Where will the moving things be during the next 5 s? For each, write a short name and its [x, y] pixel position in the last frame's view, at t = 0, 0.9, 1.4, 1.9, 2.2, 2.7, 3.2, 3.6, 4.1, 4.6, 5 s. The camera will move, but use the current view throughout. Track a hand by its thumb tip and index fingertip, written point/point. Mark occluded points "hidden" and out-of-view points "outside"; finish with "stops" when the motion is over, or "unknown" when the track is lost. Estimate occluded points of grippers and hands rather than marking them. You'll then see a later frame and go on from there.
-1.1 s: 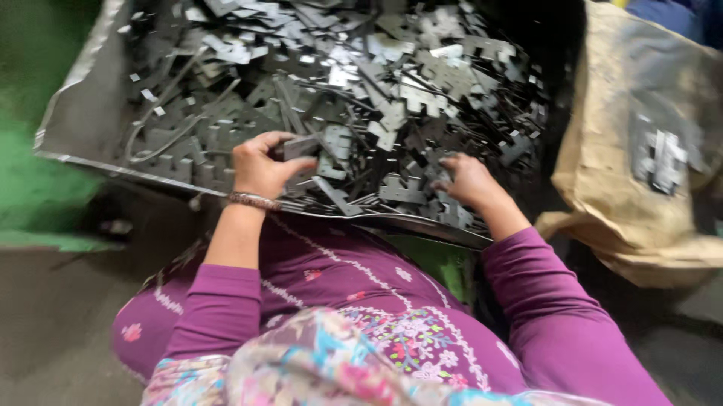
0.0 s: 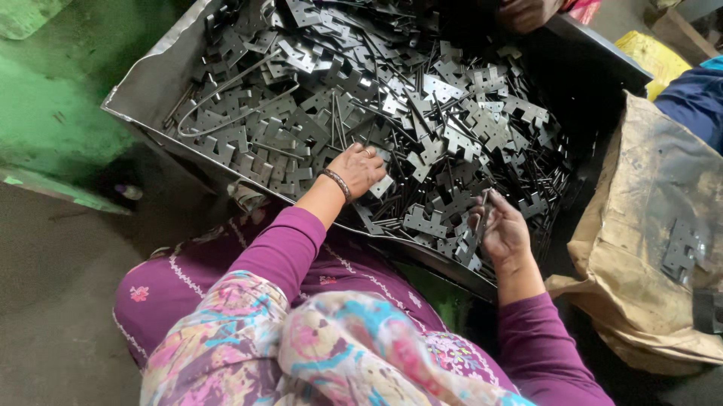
notched metal hinge plate: [479, 222] [434, 190] [696, 221] [691, 239] stops
notched metal hinge plate: [380, 180] [428, 187] hidden hidden hidden hidden hidden hidden hidden hidden hidden
notched metal hinge plate: [366, 217] [366, 217] [366, 217] [395, 198] [384, 183] [336, 124] hidden hidden hidden hidden hidden
notched metal hinge plate: [426, 222] [426, 222] [426, 222] [435, 215] [428, 219] [459, 221] [463, 214] [476, 205] [418, 201] [506, 176] [558, 177]
notched metal hinge plate: hidden [380, 164] [380, 164] [380, 164] [380, 164] [380, 164] [387, 177] [390, 146] [411, 200] hidden hidden
left hand: [371, 175]/[375, 176] [431, 203]/[424, 191] [364, 216]/[365, 184] [376, 186]/[377, 183] [370, 168]/[365, 167] [362, 151]/[371, 120] [376, 175]/[381, 174] [394, 150]/[400, 146] [434, 193]/[426, 190] [380, 187]/[360, 166] [395, 191]/[365, 160]
right hand: [496, 194]/[490, 195] [441, 213]/[439, 184] [670, 221]/[703, 199] [471, 216]/[461, 191] [451, 228]/[446, 201] [463, 227]/[459, 214] [464, 220]/[468, 202] [490, 192]/[489, 186] [430, 228]/[426, 197] [512, 195]/[525, 169] [557, 201]/[570, 176]

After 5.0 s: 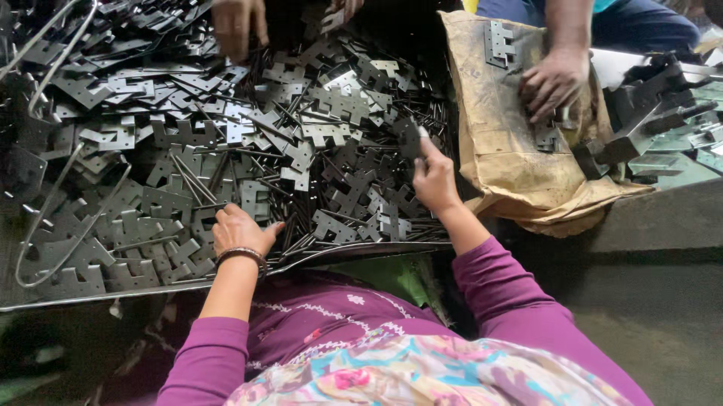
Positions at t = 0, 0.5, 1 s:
notched metal hinge plate: [409, 138] [542, 105] [519, 126]
notched metal hinge plate: [254, 201] [271, 211] [203, 228]
left hand: [280, 225]/[232, 213] [280, 233]/[260, 218] [197, 236]/[189, 200]
right hand: [421, 158]/[419, 131] [531, 120]/[540, 89] [365, 186]/[357, 159]

